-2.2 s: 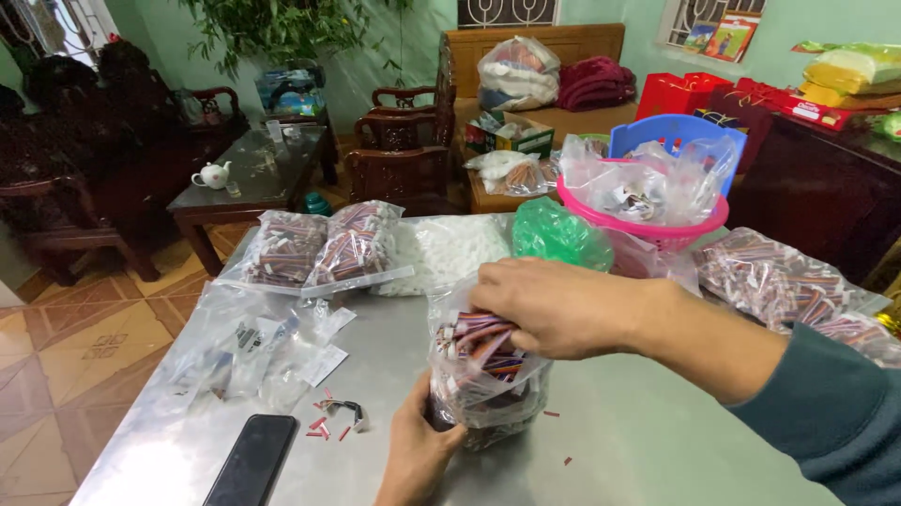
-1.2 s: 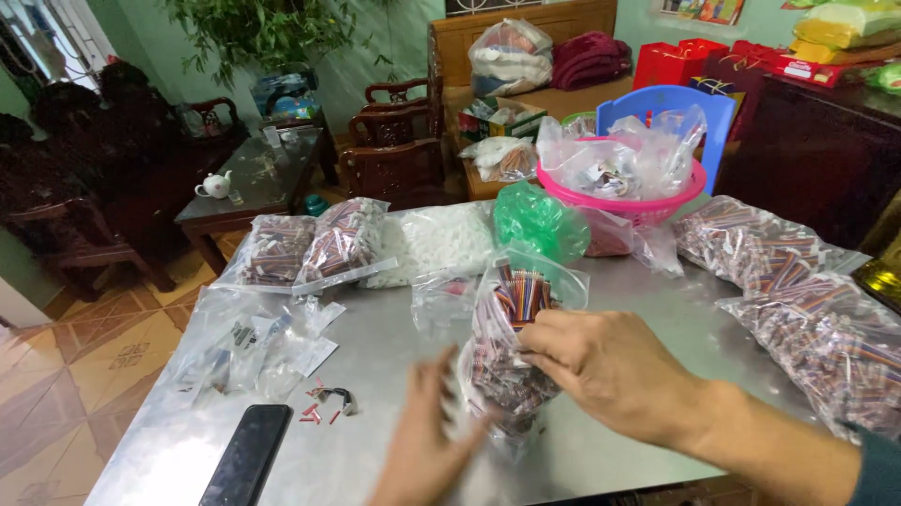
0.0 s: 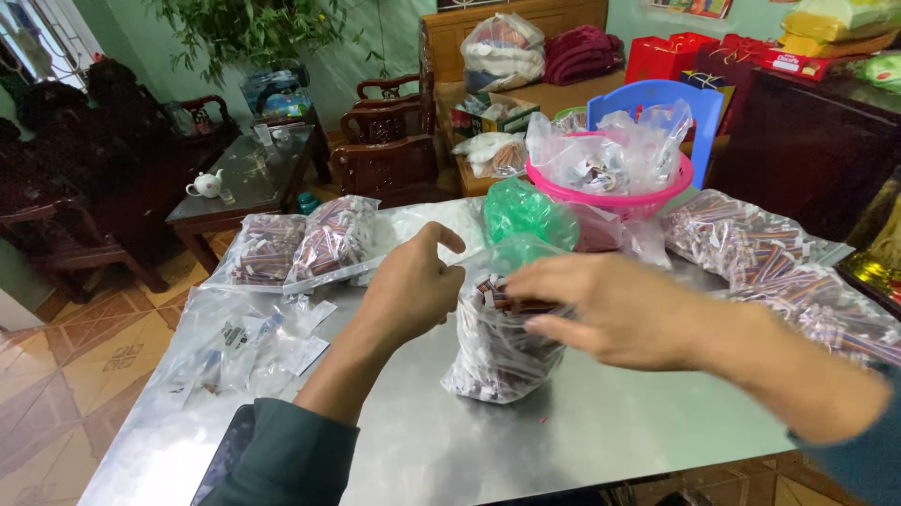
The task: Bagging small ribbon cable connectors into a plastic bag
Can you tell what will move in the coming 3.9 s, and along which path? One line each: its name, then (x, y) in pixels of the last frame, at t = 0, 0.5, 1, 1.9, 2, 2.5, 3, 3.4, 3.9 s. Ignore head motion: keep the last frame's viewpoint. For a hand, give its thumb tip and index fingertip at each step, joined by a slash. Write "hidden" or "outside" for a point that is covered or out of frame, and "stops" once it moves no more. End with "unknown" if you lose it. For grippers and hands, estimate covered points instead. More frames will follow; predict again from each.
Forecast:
clear zip bag of ribbon cable connectors: (503, 337) (496, 336) (494, 334) (494, 340) (492, 341) (493, 347) (491, 355) (490, 361) (486, 365)
left hand: (444, 276)/(458, 256) (455, 272)/(466, 262) (488, 313)/(468, 297) (528, 350)/(479, 278) (523, 346)/(480, 278) (484, 372)/(432, 261) (455, 311)/(452, 311) (447, 320)/(442, 307) (449, 323)/(449, 324)
right hand: (534, 328)/(508, 295) (521, 331)/(497, 324) (530, 307)/(520, 304) (514, 304)/(500, 310) (511, 309)/(499, 310) (525, 319)/(510, 316) (491, 353)/(486, 311) (471, 320)/(468, 322) (466, 322)/(458, 315)

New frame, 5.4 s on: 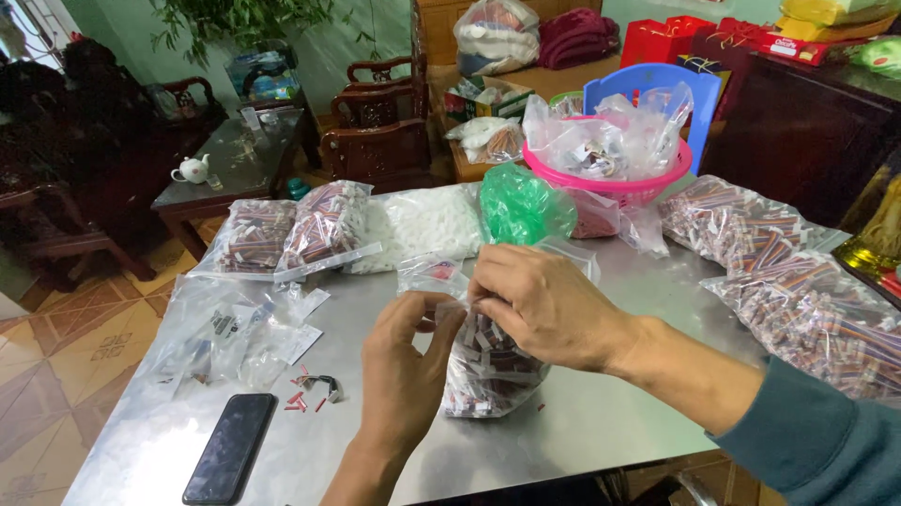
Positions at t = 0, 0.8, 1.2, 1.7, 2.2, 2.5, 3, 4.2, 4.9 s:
left hand: (460, 316)/(456, 317) (467, 320)/(465, 320) (461, 314)/(461, 317) (461, 313)/(460, 318) (460, 318)/(459, 324) (454, 321)/(452, 327) (478, 318)/(466, 313) (477, 318)/(472, 321) (471, 308)/(471, 319)
right hand: (480, 306)/(483, 308) (489, 329)/(497, 316) (486, 314)/(484, 284) (475, 311)/(474, 304) (480, 304)/(479, 309) (478, 310)/(487, 313) (488, 308)/(496, 309) (502, 309)/(500, 307) (507, 306)/(505, 303)

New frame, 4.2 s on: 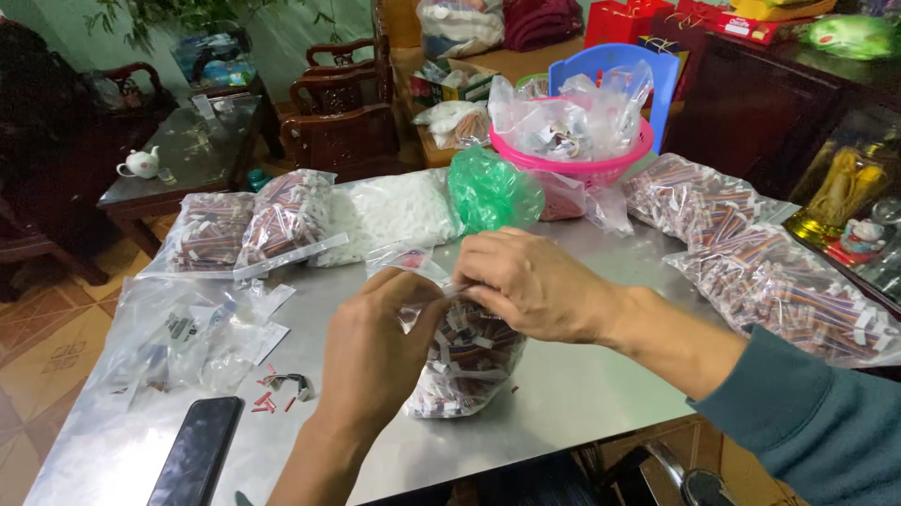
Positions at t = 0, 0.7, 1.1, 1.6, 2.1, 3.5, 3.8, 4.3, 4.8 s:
clear zip bag of ribbon cable connectors: (465, 351) (466, 349) (465, 352) (465, 352) (461, 355) (463, 346) (459, 354) (443, 353) (439, 359)
left hand: (444, 301)/(439, 304) (437, 291)/(438, 302) (449, 288)/(440, 304) (460, 292)/(449, 304) (459, 293)/(455, 297) (464, 286)/(458, 291) (452, 294)/(442, 296) (369, 314)/(355, 318) (376, 310)/(370, 313)
right hand: (469, 291)/(467, 289) (474, 288)/(472, 284) (476, 286)/(478, 284) (480, 283)/(472, 284) (476, 281)/(482, 283) (514, 269)/(518, 262) (479, 284)/(493, 290) (475, 289)/(487, 292) (427, 303)/(416, 280)

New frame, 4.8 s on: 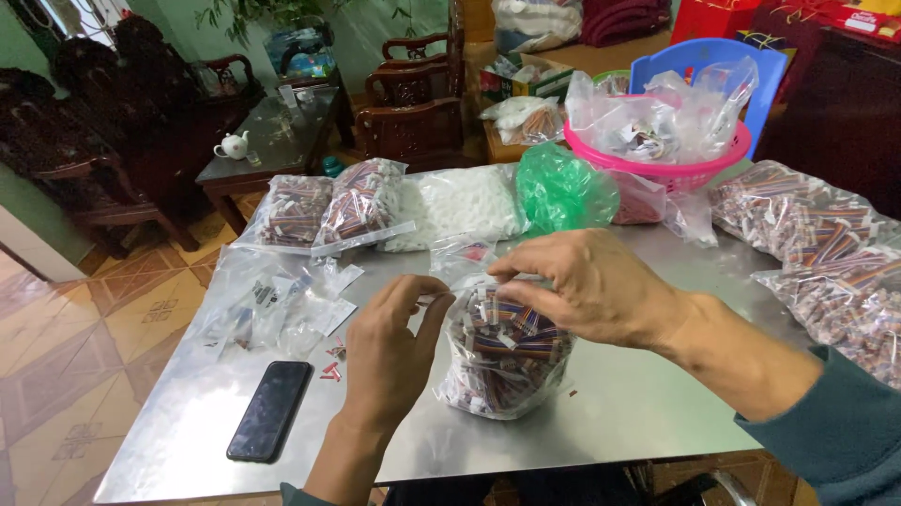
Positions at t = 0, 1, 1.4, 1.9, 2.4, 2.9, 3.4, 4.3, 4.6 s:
left hand: (448, 297)/(442, 299) (447, 299)/(447, 296) (434, 303)/(428, 304) (454, 301)/(461, 293) (457, 295)/(480, 287) (470, 286)/(470, 290) (488, 286)/(478, 291) (500, 286)/(487, 291) (499, 287)/(486, 292)
right hand: (500, 295)/(489, 272) (514, 290)/(503, 264) (509, 289)/(510, 273) (511, 291)/(513, 282) (495, 288)/(504, 290) (518, 287)/(504, 292) (525, 277)/(518, 282) (544, 282)/(554, 282) (567, 281)/(581, 284)

